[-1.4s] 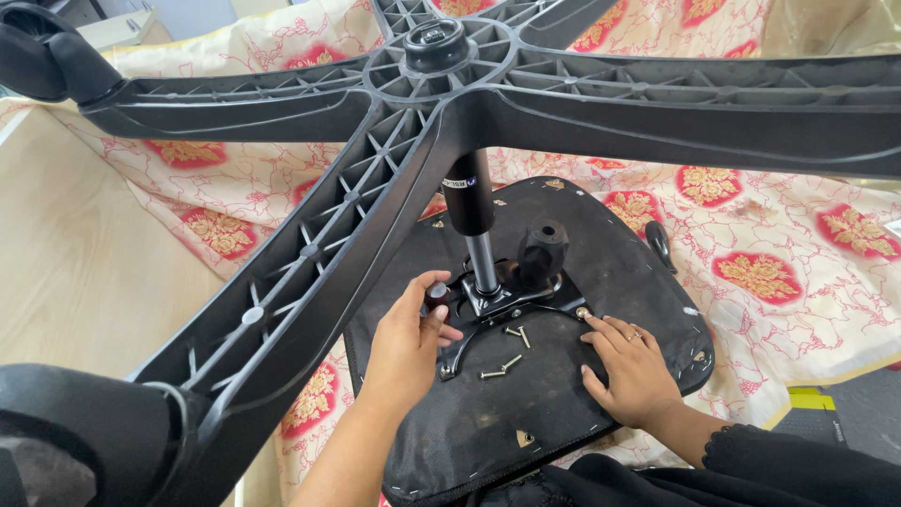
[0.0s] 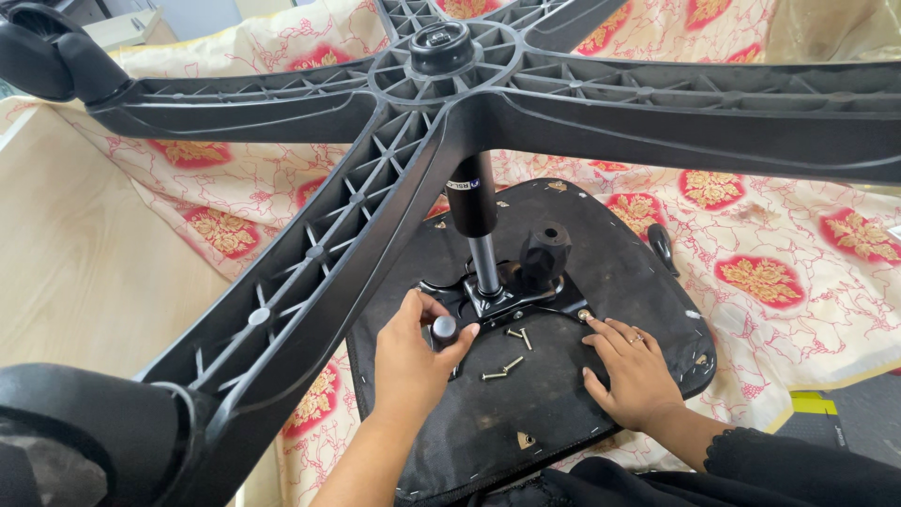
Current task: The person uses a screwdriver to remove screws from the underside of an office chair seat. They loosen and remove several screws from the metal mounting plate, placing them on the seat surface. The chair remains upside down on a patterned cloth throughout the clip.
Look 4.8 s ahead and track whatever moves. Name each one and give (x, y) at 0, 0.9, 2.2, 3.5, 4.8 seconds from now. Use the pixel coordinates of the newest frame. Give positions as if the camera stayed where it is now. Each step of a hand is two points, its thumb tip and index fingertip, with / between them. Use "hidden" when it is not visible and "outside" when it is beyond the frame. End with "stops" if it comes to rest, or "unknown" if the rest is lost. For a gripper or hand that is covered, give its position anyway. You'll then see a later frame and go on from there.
black-handled screwdriver with silver cap: (443, 332) (457, 317) (466, 313) (463, 311) (435, 317)
left hand: (474, 330)/(441, 323) (473, 317)/(464, 300) (484, 315)/(478, 304) (478, 310)/(463, 299) (472, 308)/(438, 320)

